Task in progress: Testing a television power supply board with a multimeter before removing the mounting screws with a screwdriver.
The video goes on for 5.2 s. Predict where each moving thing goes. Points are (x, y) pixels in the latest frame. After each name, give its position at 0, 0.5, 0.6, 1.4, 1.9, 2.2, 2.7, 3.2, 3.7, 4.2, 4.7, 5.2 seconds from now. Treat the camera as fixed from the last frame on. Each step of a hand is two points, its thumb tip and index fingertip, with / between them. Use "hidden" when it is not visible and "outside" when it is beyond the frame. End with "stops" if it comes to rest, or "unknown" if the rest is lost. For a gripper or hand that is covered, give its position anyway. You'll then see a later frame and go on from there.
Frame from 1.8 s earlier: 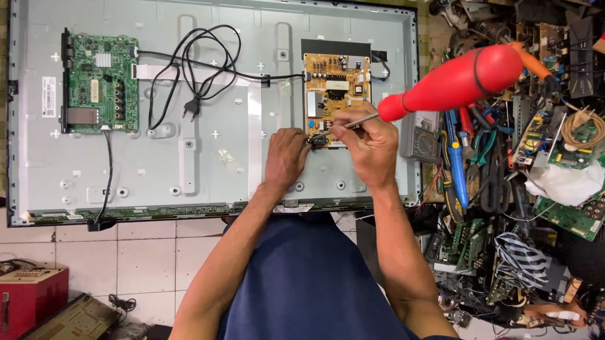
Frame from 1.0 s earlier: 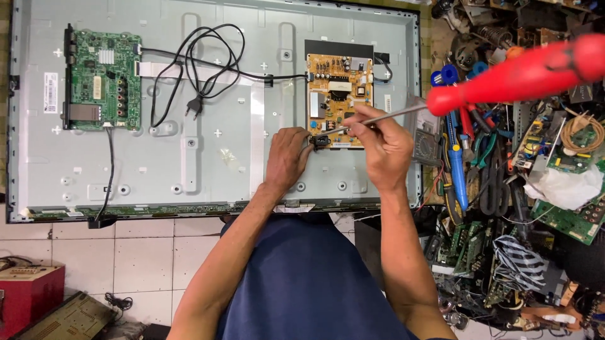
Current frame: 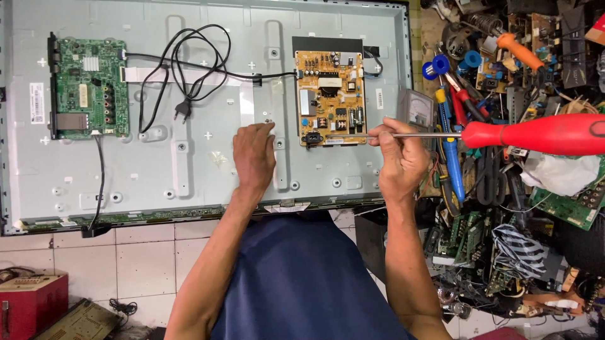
long red-handled screwdriver: (473, 135) (460, 130) (459, 129) (423, 104) (411, 105) (394, 98) (404, 80) (423, 82) (423, 99) (449, 83) (507, 107) (528, 130)
left hand: (271, 135)/(274, 126) (288, 143)/(293, 137) (291, 143)/(298, 138) (342, 136)/(345, 127) (343, 135)/(344, 127) (341, 134)/(335, 135) (336, 133)/(338, 123) (323, 143)/(315, 131) (320, 144)/(312, 133) (320, 143)/(311, 133) (313, 142)/(310, 137) (272, 122)/(272, 120)
right hand: (385, 132)/(384, 120) (376, 133)/(375, 122) (375, 132)/(375, 121) (546, 73)/(507, 29) (573, 87)/(479, 54) (554, 80)/(449, 10) (414, 65)/(404, 43) (372, 109)/(370, 99) (350, 118)/(352, 114) (366, 119)/(367, 103) (388, 126)/(394, 110) (406, 137)/(414, 123)

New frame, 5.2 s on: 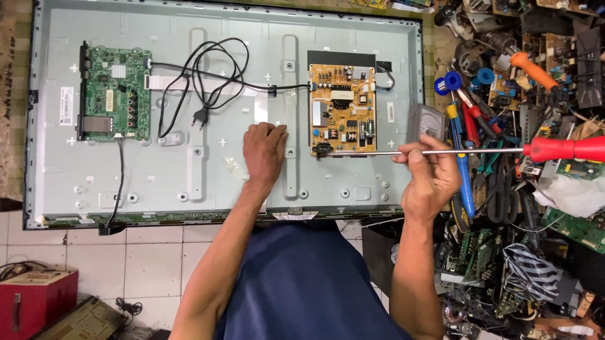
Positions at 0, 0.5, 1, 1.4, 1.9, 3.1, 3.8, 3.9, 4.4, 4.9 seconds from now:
long red-handled screwdriver: (537, 149) (562, 194) (464, 130) (460, 94) (461, 94) (466, 98) stops
short black wire with white plug: (392, 81) (392, 81) (392, 81) (392, 81) (392, 81) (378, 87) (376, 86) (377, 87) (379, 87) (380, 82)
left hand: (284, 131)/(284, 129) (278, 135)/(277, 127) (277, 138)/(277, 130) (281, 133)/(280, 127) (306, 91)/(308, 79) (300, 89)/(308, 84) (299, 90)/(308, 85) (300, 91)/(308, 85) (300, 90)/(307, 86) (298, 85)/(304, 77)
right hand: (415, 151)/(423, 138) (448, 173)/(449, 161) (435, 181)/(433, 173) (467, 137)/(471, 133) (452, 108)/(455, 107) (377, 87)/(376, 86) (377, 86)/(376, 86) (376, 85)/(377, 86) (376, 85)/(376, 88) (386, 80)/(381, 84)

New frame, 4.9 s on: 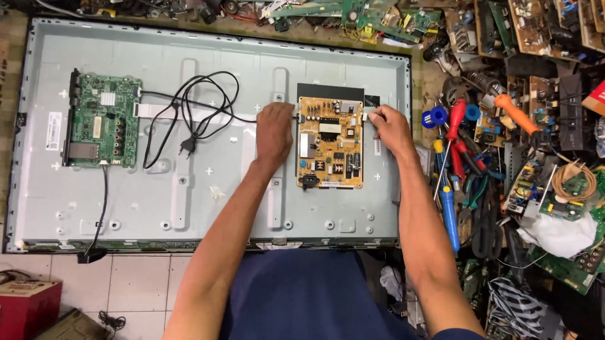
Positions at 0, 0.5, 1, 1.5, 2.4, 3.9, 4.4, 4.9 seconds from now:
long red-handled screwdriver: (452, 133) (452, 133) (452, 133) (452, 133) (452, 133) (452, 133) (450, 134) (545, 96)
short black wire with white plug: (369, 116) (368, 119) (368, 119) (368, 118) (368, 118) (382, 116) stops
left hand: (287, 116)/(294, 109) (233, 91)/(257, 87) (299, 127)/(299, 115) (302, 122)/(300, 114) (300, 121)/(298, 116) (281, 140)/(280, 125) (300, 192)/(299, 180) (298, 191)/(298, 180)
right hand: (374, 116)/(369, 119) (373, 116)/(370, 117) (373, 116)/(370, 118) (373, 116)/(370, 117) (374, 115)/(370, 117) (450, 171)/(452, 169) (440, 199)/(444, 194) (467, 181)/(462, 182)

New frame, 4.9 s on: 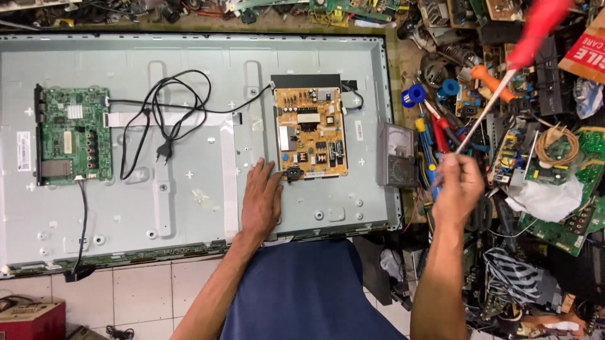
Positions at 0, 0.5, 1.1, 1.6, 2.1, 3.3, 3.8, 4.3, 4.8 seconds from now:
long red-handled screwdriver: (517, 62) (433, 90) outside outside outside hidden outside outside outside
right hand: (448, 156)/(444, 159) (328, 153)/(321, 157) (294, 64)/(292, 68) (289, 66)/(288, 72) (293, 15)/outside unknown

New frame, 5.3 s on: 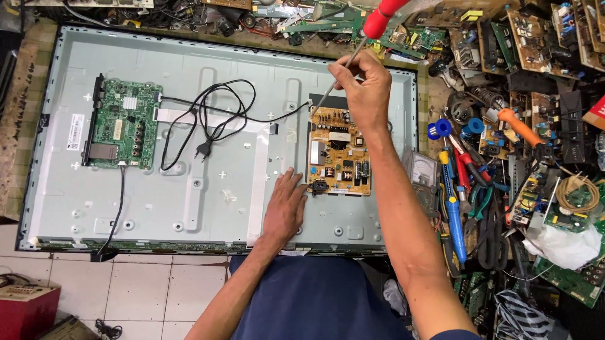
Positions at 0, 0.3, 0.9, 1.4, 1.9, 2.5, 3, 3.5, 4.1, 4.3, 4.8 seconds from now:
long red-handled screwdriver: (372, 27) (369, 33) (452, 71) (482, 105) (560, 107) (505, 86) (507, 85) (493, 59) (445, 73) (453, 64) (463, 45)
left hand: (303, 196)/(307, 186) (304, 196)/(307, 185) (286, 174)/(273, 155) (275, 166)/(275, 160) (300, 198)/(302, 181) (304, 203)/(307, 191) stops
right hand: (333, 65)/(335, 64) (326, 73)/(328, 75) (365, 110)/(362, 100) (406, 124)/(393, 125) (489, 108)/(481, 108) (447, 95)/(436, 97) (449, 96)/(439, 98) (477, 59)/(461, 57) (499, 42)/(505, 22) (505, 44)/(507, 27) (535, 36)/(500, 37)

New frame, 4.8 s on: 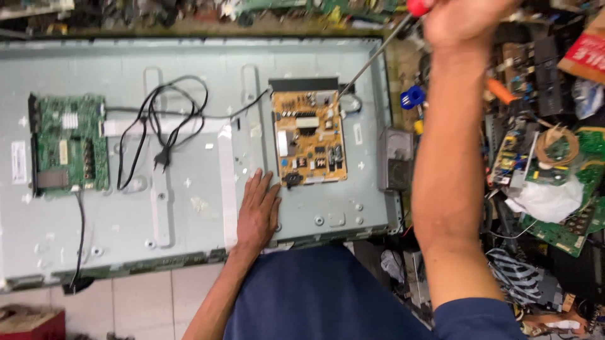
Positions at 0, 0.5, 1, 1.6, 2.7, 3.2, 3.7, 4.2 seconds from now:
long red-handled screwdriver: (416, 8) (412, 17) (428, 10) (405, 24) (412, 18) (426, 14) (433, 13) (487, 60)
left hand: (280, 196)/(280, 184) (277, 198)/(278, 186) (276, 197)/(278, 186) (276, 198)/(278, 186) (277, 199)/(279, 187) (277, 198)/(278, 187) (276, 199)/(279, 188) (267, 196)/(265, 180)
right hand: outside outside (394, 34)/(386, 31) (389, 33)/(387, 28) (381, 43)/(381, 40) (377, 51)/(377, 45) (370, 59)/(371, 60) (373, 101)/(375, 86)

